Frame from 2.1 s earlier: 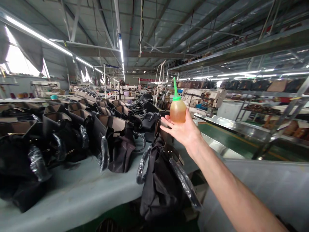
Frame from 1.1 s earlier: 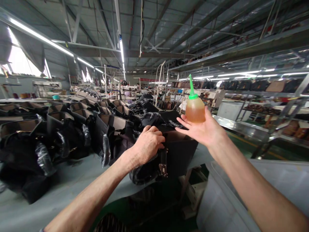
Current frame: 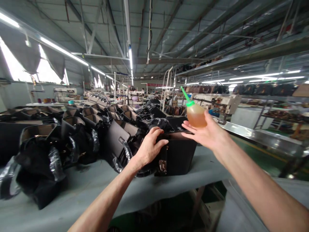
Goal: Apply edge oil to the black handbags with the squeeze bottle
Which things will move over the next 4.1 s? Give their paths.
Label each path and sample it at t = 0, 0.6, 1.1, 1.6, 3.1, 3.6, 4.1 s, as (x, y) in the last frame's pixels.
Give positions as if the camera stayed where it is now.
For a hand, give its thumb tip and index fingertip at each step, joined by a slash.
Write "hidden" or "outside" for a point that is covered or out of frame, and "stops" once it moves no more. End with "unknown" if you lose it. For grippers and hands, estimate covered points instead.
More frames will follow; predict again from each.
squeeze bottle of amber oil with green nozzle: (196, 115) (198, 117) (199, 120) (200, 122) (193, 122) (198, 124) (213, 132)
black handbag with gold clasp and plastic-wrapped handles: (171, 155) (171, 156) (177, 156) (183, 159) (177, 160) (180, 162) (184, 164)
left hand: (166, 139)/(166, 133) (171, 144)/(160, 147) (164, 143)/(170, 144) (169, 142)/(173, 137) (177, 142)/(173, 138) unknown
right hand: (204, 112)/(192, 116) (206, 113)/(194, 117) (204, 116)/(192, 121) (203, 119)/(196, 119) (200, 117)/(191, 121) (204, 119)/(196, 123) (218, 129)/(205, 130)

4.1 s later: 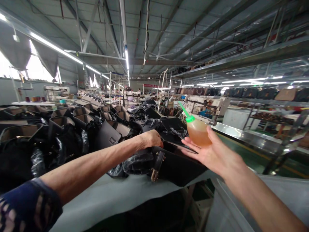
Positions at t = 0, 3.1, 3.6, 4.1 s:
squeeze bottle of amber oil with green nozzle: (198, 132) hidden hidden (253, 219)
black handbag with gold clasp and plastic-wrapped handles: (171, 163) (170, 210) (170, 209) (169, 203)
left hand: (168, 148)/(165, 149) (181, 181)/(177, 177) (181, 180)/(176, 175) (177, 175)/(174, 170)

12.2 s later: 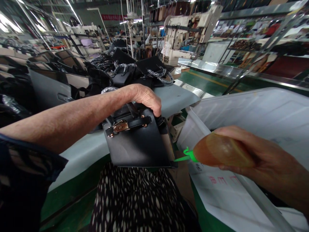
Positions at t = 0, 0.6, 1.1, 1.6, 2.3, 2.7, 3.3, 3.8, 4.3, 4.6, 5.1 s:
squeeze bottle of amber oil with green nozzle: (221, 153) (221, 156) (231, 128) (211, 108) (213, 122) (209, 121) (208, 124) (209, 127) (208, 131) (207, 132) (207, 135)
black handbag with gold clasp and plastic-wrapped handles: hidden (139, 138) (143, 116) (149, 95) (156, 111) (155, 116) (148, 123) (146, 123) (142, 124) (140, 127) (139, 129)
right hand: (218, 160)/(213, 141) (216, 162)/(212, 145) (229, 130)/(234, 116) (212, 108)/(218, 100) (215, 121)/(218, 116) (211, 121)/(216, 114) (210, 125)/(215, 116) (210, 126)/(214, 120) (209, 129)/(211, 124) (210, 131)/(210, 126) (208, 133)/(209, 127)

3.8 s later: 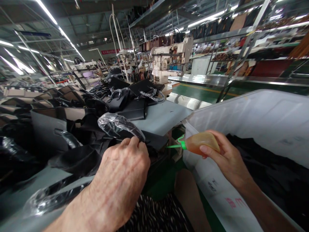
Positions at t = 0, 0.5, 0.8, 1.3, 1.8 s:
squeeze bottle of amber oil with green nozzle: (201, 144) (201, 148) (201, 149) (200, 152) (202, 155)
black handbag with gold clasp and plastic-wrapped handles: (135, 150) (132, 152) (130, 155) (130, 157) (130, 159)
left hand: (138, 155)/(138, 165) (134, 163)/(139, 174) (132, 172)/(138, 181) (136, 179)/(139, 185) (136, 184)/(138, 191)
right hand: (201, 143)/(204, 134) (201, 146)/(203, 139) (202, 148)/(203, 141) (200, 151)/(202, 143) (202, 153)/(201, 146)

